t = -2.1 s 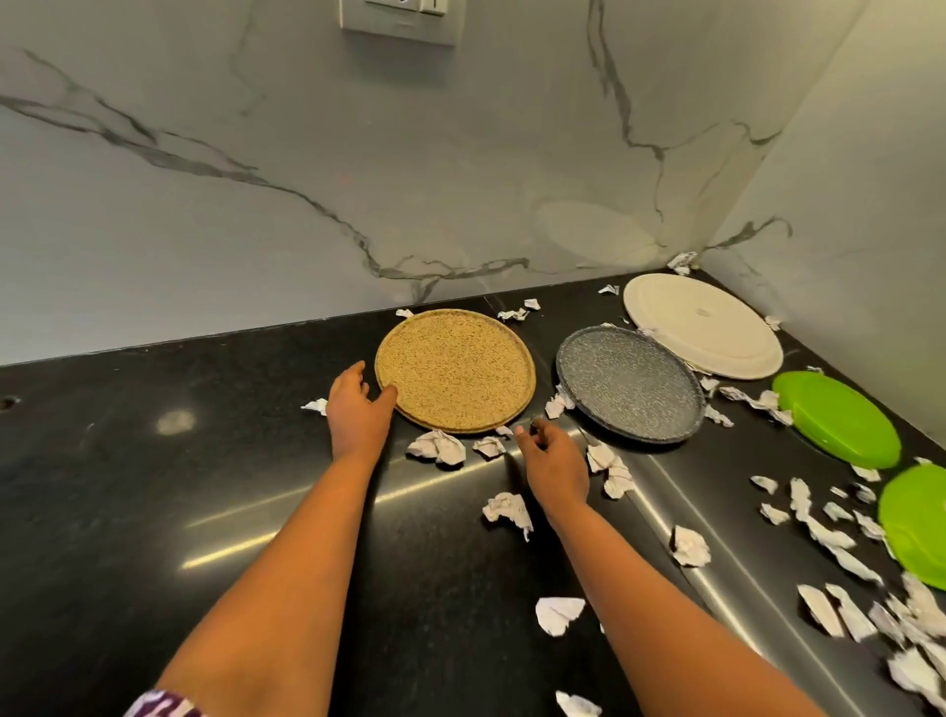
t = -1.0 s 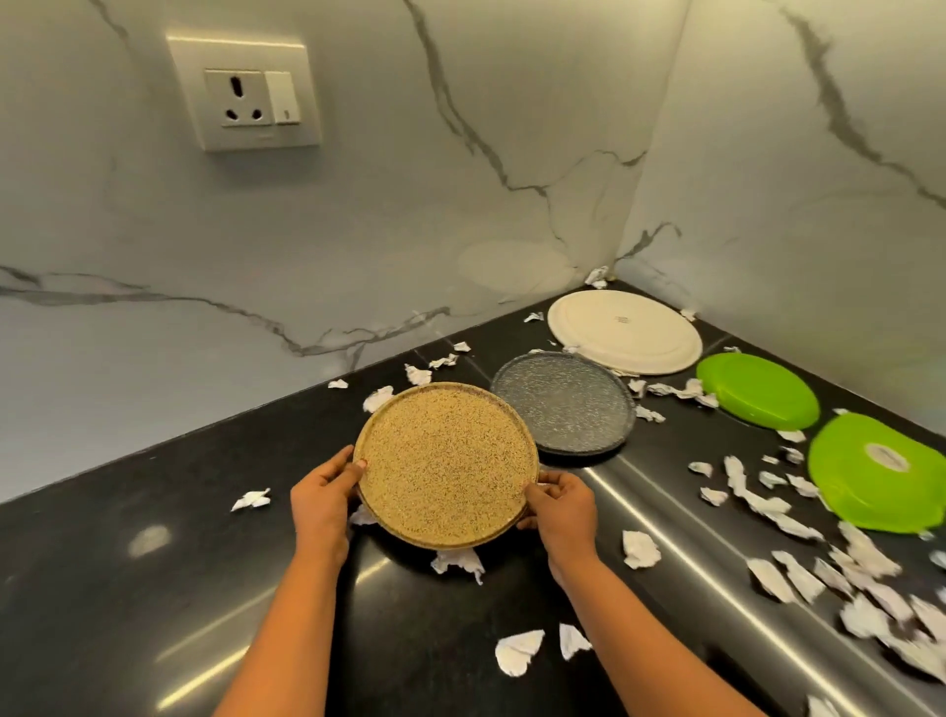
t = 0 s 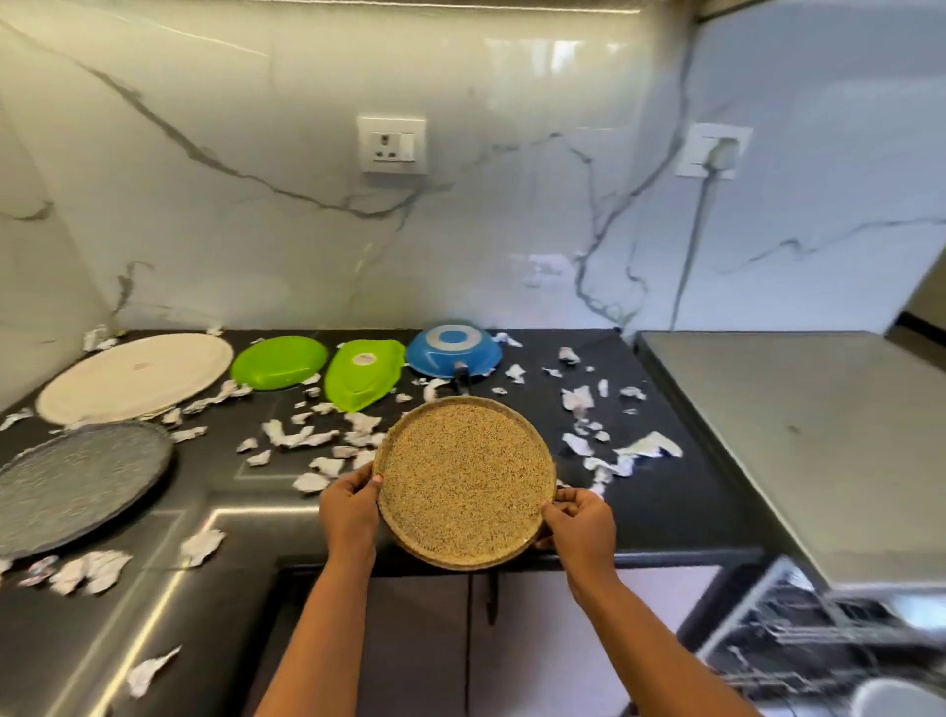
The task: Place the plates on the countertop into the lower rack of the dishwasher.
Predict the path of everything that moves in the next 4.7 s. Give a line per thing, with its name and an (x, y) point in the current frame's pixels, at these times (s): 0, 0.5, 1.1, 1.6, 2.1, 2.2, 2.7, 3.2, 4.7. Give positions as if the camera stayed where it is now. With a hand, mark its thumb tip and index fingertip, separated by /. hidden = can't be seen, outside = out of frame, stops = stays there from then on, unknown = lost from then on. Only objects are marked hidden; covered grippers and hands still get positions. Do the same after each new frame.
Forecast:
tan speckled plate: (464, 482) (787, 562) outside outside outside outside outside stops
left hand: (389, 483)/(386, 468) (686, 524)/(684, 509) (945, 602)/(945, 585) outside/(945, 667) (908, 691)/(868, 694) (899, 693)/(857, 694) (850, 703)/(845, 704) outside/(843, 707) (523, 488)/(540, 479)
right hand: (556, 509)/(560, 509) (882, 635)/(888, 633) outside outside outside outside outside outside (646, 477)/(637, 454)

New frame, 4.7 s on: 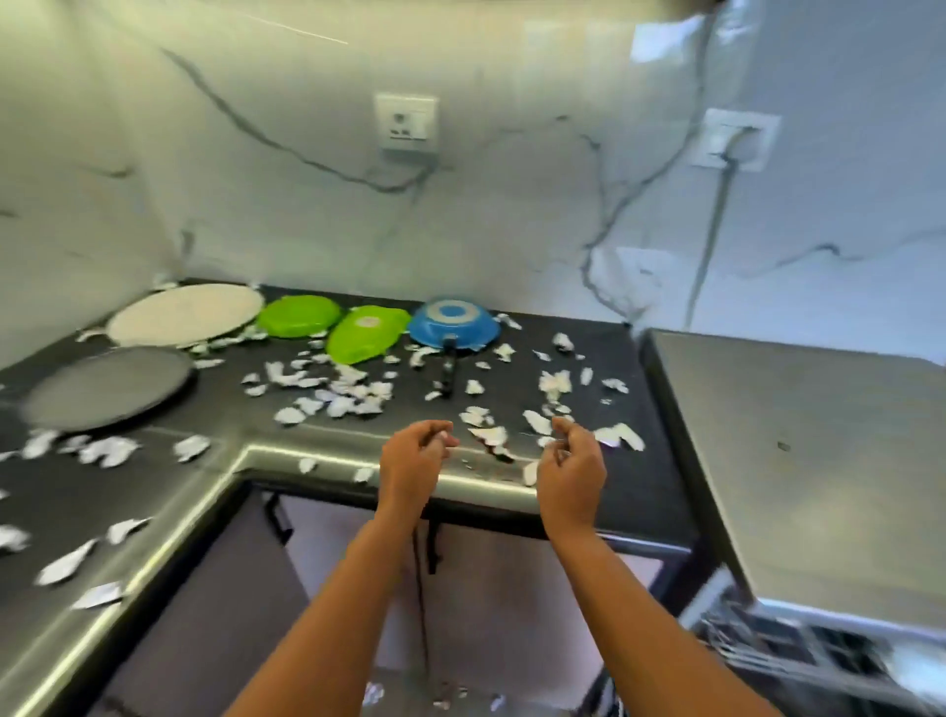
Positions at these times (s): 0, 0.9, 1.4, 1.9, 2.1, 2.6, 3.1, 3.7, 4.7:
grey speckled plate: (108, 387) (108, 387) (108, 387) (106, 391) (96, 396) (120, 405) (332, 396) (734, 563) outside
left hand: (439, 439)/(455, 433) (37, 483)/(24, 477) (43, 426)/outside (38, 414)/(23, 411) (19, 420)/(9, 409) (13, 421)/(21, 414) (257, 388)/(267, 383) (662, 494)/(678, 490) (768, 716)/outside
right hand: (556, 446)/(554, 425) (177, 421)/(182, 405) (160, 393)/(179, 402) (160, 394)/(172, 399) (157, 407)/(174, 405) (193, 412)/(194, 412) (397, 434)/(398, 424) (821, 697)/(832, 683) outside

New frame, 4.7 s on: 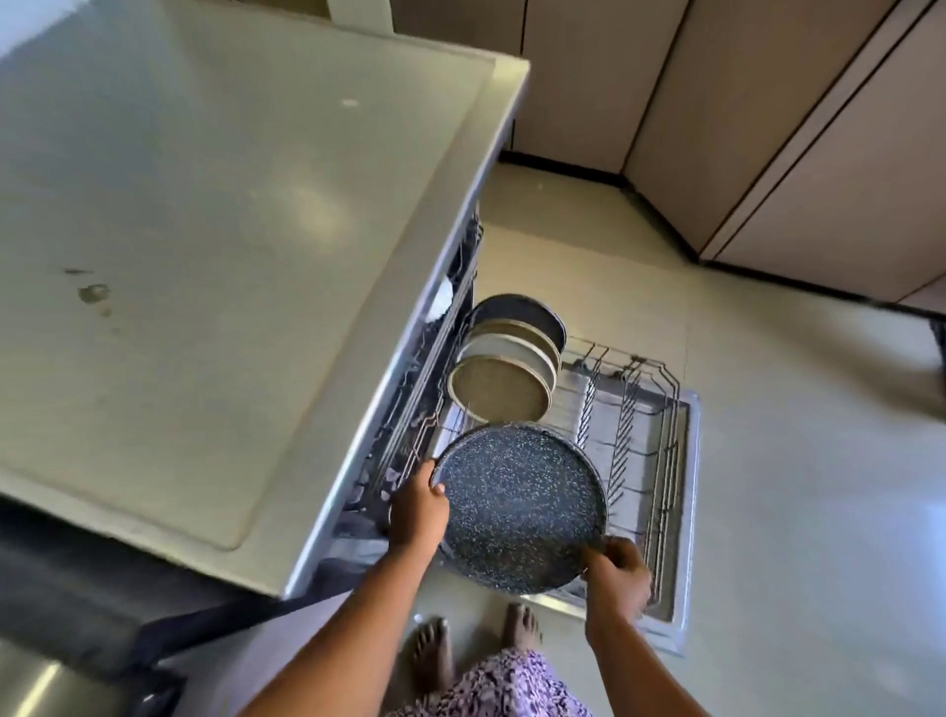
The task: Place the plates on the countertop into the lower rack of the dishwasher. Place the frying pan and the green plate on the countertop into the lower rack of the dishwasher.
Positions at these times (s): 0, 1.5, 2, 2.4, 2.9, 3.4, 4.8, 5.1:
grey speckled plate: (519, 507) (504, 382) (495, 399) stops
left hand: (434, 486)/(438, 470) (453, 368)/(463, 372) (452, 390)/(450, 398) (457, 412)/(460, 412) (499, 426)/(490, 414) (417, 365)/(431, 338) unknown
right hand: (585, 560)/(587, 547) (556, 410)/(558, 400) (545, 423)/(547, 415) (524, 447)/(541, 435) (522, 467)/(545, 450) (486, 398)/(502, 341) unknown

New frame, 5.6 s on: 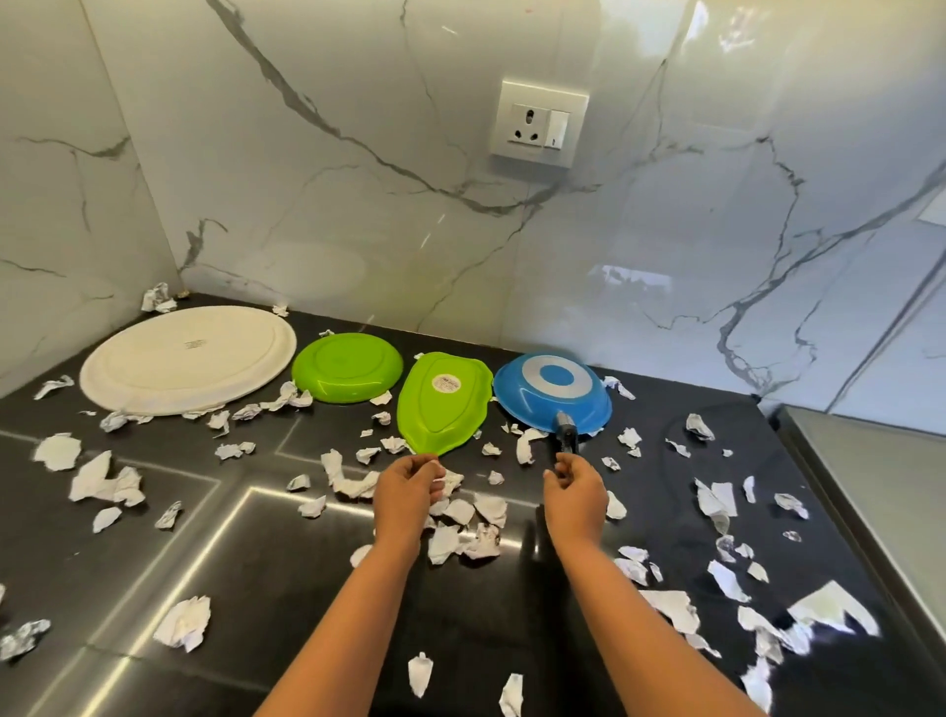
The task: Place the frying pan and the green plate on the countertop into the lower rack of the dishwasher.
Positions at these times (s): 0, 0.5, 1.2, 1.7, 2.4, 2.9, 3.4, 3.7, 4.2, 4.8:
blue frying pan: (551, 392) (551, 392) (555, 390) (543, 388) (648, 395) (882, 558) outside outside outside outside
left hand: (438, 465)/(444, 461) (516, 414)/(505, 418) (503, 403)/(496, 399) (511, 393)/(521, 390) (601, 397)/(615, 390) (813, 489)/(861, 509) outside outside outside outside
right hand: (551, 470)/(559, 455) (563, 456)/(579, 444) (546, 438)/(561, 412) (562, 441)/(568, 408) (646, 508)/(665, 516) outside outside outside outside outside

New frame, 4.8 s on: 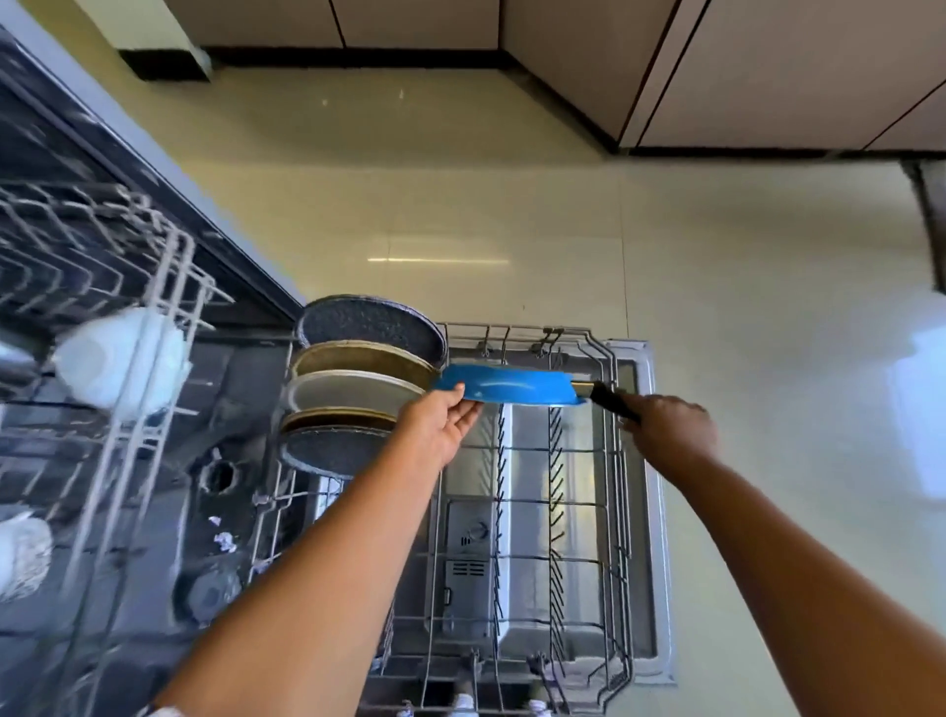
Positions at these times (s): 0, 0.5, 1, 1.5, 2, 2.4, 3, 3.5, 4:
blue frying pan: (507, 386) (508, 399) (528, 393) (517, 409) (519, 414) (511, 415) (531, 398) (548, 401) (550, 403)
left hand: (467, 392)/(470, 384) (473, 413)/(472, 406) (479, 393)/(484, 386) (456, 414)/(461, 386) (494, 446)/(474, 410) (504, 457)/(477, 426) (505, 447)/(503, 433) (526, 466)/(520, 447) (498, 493)/(493, 469)
right hand: (623, 401)/(616, 383) (615, 408)/(604, 393) (629, 465)/(632, 431) (576, 522)/(582, 490) (526, 535)/(535, 514) (520, 531)/(516, 517) (527, 496)/(523, 491) (539, 500)/(528, 496) (529, 514)/(535, 495)

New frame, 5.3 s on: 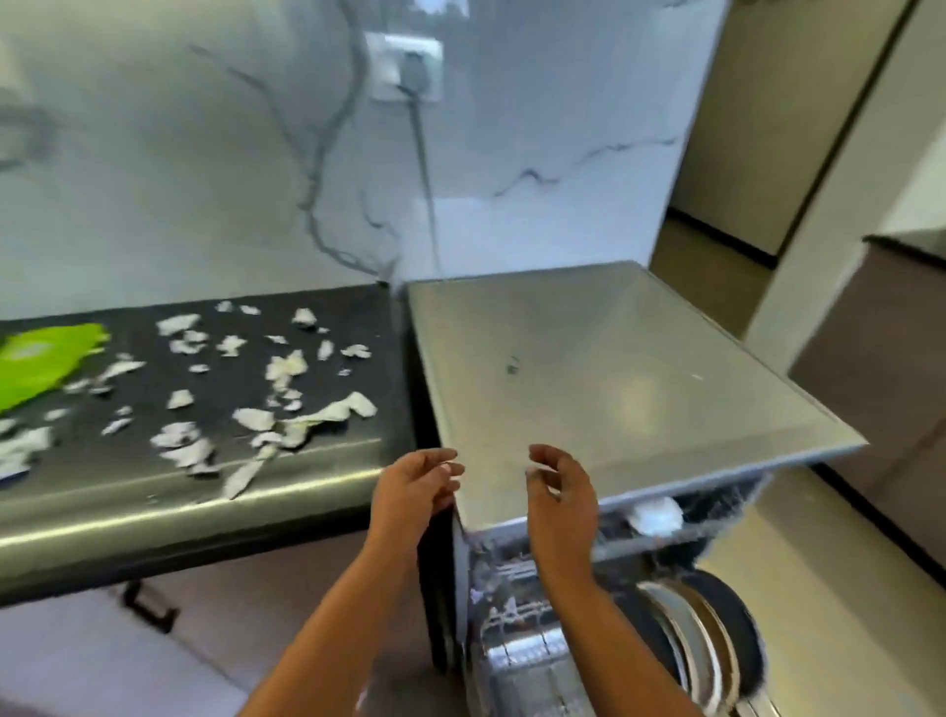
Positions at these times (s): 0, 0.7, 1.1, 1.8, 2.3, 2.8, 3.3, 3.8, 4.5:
green leaf-shaped plate: (41, 362) (41, 362) (41, 362) (41, 362) (35, 370) (52, 370) (19, 358) (36, 355) (291, 412)
left hand: (443, 469)/(458, 459) outside outside outside outside outside outside outside (190, 360)/(209, 335)
right hand: (532, 470)/(528, 448) (205, 407)/(180, 396) (11, 435)/outside (21, 430)/(33, 430) (43, 361)/(66, 366) (33, 361)/(71, 360) outside/(45, 353) (43, 346)/(30, 333) (311, 459)/(302, 452)

